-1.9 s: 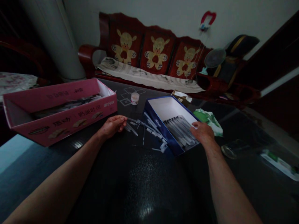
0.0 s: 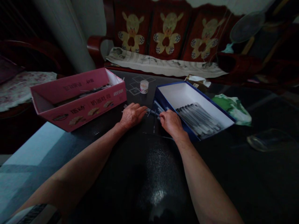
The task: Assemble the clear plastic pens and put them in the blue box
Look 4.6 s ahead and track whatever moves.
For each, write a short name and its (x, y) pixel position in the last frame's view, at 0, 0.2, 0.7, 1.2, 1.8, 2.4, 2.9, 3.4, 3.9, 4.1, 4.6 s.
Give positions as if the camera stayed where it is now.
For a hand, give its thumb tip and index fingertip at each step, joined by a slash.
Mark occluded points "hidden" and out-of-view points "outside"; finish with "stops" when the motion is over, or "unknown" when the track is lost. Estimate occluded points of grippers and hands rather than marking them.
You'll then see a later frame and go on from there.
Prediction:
thin pen refill: (154, 124) (154, 124) (154, 124) (151, 122) (163, 104) (159, 108) (153, 107) hidden hidden hidden hidden
right hand: (161, 117)/(159, 117) (162, 115)/(158, 115) (159, 120)/(152, 119) (155, 120)/(151, 122) (164, 103)/(167, 103) (159, 106)/(162, 107) (165, 102)/(166, 101) (152, 115)/(153, 109) (143, 123)/(150, 114) (142, 123)/(148, 113) (175, 130)/(172, 131)

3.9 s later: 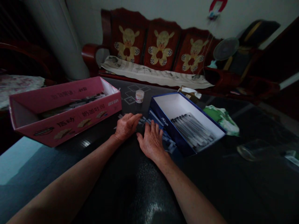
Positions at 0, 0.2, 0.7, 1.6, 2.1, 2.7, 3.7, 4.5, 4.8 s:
left hand: (139, 119)/(141, 115) (139, 119)/(140, 116) (139, 120)/(140, 118) (140, 121)/(141, 118) (138, 121)/(140, 114) (142, 121)/(143, 119) (143, 123)/(143, 122) stops
right hand: (139, 134)/(146, 124) (138, 134)/(144, 124) (172, 141)/(168, 143) (169, 142)/(166, 142) (149, 122)/(148, 120) (146, 120)/(145, 117) (145, 122)/(144, 120) (146, 122)/(145, 124) (148, 121)/(146, 125)

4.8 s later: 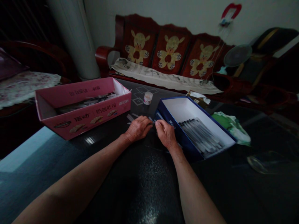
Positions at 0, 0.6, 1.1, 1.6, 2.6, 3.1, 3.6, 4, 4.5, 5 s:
clear plastic pen barrel: (140, 123) (141, 124) (141, 123) (144, 115) (145, 120) (147, 124) (148, 126) (147, 124) (143, 119) (144, 120)
left hand: (152, 126)/(152, 124) (153, 126)/(153, 125) (153, 125)/(153, 123) (145, 112)/(146, 113) (150, 119)/(153, 118) (152, 125)/(156, 125) (153, 128)/(157, 126) (152, 125)/(155, 123) (148, 117)/(151, 116) (149, 119)/(151, 117)
right hand: (157, 122)/(155, 126) (156, 124)/(155, 128) (156, 121)/(155, 128) (141, 122)/(136, 128) (166, 135)/(164, 136) (163, 127)/(160, 124) (163, 124)/(159, 122) (165, 126)/(161, 124) (161, 134)/(158, 134) (158, 133)/(158, 135)

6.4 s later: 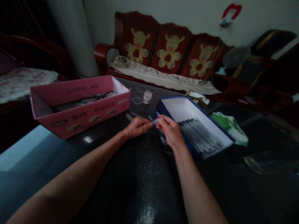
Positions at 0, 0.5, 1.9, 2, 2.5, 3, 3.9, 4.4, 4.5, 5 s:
clear plastic pen barrel: hidden hidden hidden hidden hidden hidden (142, 126) (137, 119) (137, 119) (135, 122)
left hand: (153, 125)/(152, 130) (151, 124)/(151, 126) (142, 117)/(146, 109) (141, 115)/(144, 108) (133, 113)/(139, 107) (134, 114)/(139, 108) (148, 114)/(148, 118) (147, 119)/(147, 114) (147, 119)/(147, 114) (148, 120)/(147, 119)
right hand: (158, 119)/(158, 116) (158, 118)/(158, 117) (183, 129)/(180, 129) (173, 130)/(170, 131) (161, 126)/(158, 126) (163, 129)/(161, 129) (143, 127)/(142, 127) (155, 127)/(149, 121) (153, 128)/(146, 123) (177, 113)/(175, 109)

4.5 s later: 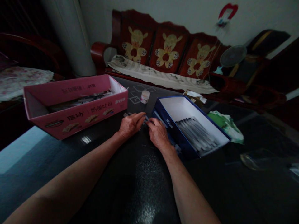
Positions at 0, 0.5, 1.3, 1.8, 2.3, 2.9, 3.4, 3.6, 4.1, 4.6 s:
clear plastic pen barrel: (134, 119) (133, 121) (133, 122) (136, 122) (134, 123) (135, 124) stops
thin pen refill: hidden (160, 112) (159, 115) (154, 117) hidden hidden hidden hidden hidden hidden
small pen tip: hidden hidden hidden hidden hidden (157, 130) (151, 122) stops
left hand: (144, 119)/(145, 114) (145, 120)/(144, 118) (146, 121)/(145, 119) (146, 122)/(151, 115) (146, 121)/(147, 117) (148, 124)/(149, 122) (148, 125)/(150, 123) (148, 125)/(150, 123) (148, 125)/(150, 121) (149, 126)/(150, 124)
right hand: (151, 127)/(144, 122) (174, 112)/(172, 108) (174, 111)/(173, 110) (157, 115)/(158, 115) (161, 145)/(157, 146) (158, 132)/(156, 133) (153, 124)/(150, 121) (152, 125)/(150, 122) (151, 125)/(150, 121) (154, 119)/(153, 128)

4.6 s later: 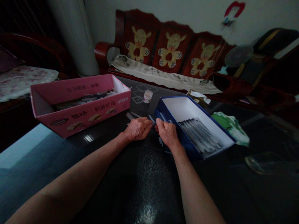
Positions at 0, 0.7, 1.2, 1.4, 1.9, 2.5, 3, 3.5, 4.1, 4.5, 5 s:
clear plastic pen barrel: (140, 124) (140, 125) (140, 124) (140, 124) (140, 124) (143, 113) (141, 118) (144, 123) (146, 125) stops
clear pen cap: hidden hidden hidden hidden hidden hidden (161, 139) (158, 129) (158, 119) (156, 121) (155, 122)
left hand: (151, 126)/(152, 124) (151, 126)/(153, 124) (152, 126)/(153, 125) (152, 126)/(153, 125) (151, 127)/(152, 126) (142, 111)/(145, 111) (146, 115)/(149, 110) (150, 120)/(154, 115) (152, 126)/(157, 123) (153, 126)/(154, 130) (154, 126)/(152, 131)
right hand: (158, 120)/(156, 128) (155, 123)/(154, 126) (155, 121)/(155, 130) (156, 120)/(155, 129) (154, 122)/(155, 131) (155, 117)/(152, 125) (162, 137)/(161, 139) (157, 132)/(158, 133) (161, 119)/(161, 117) (158, 120)/(158, 117) (156, 120)/(155, 118)

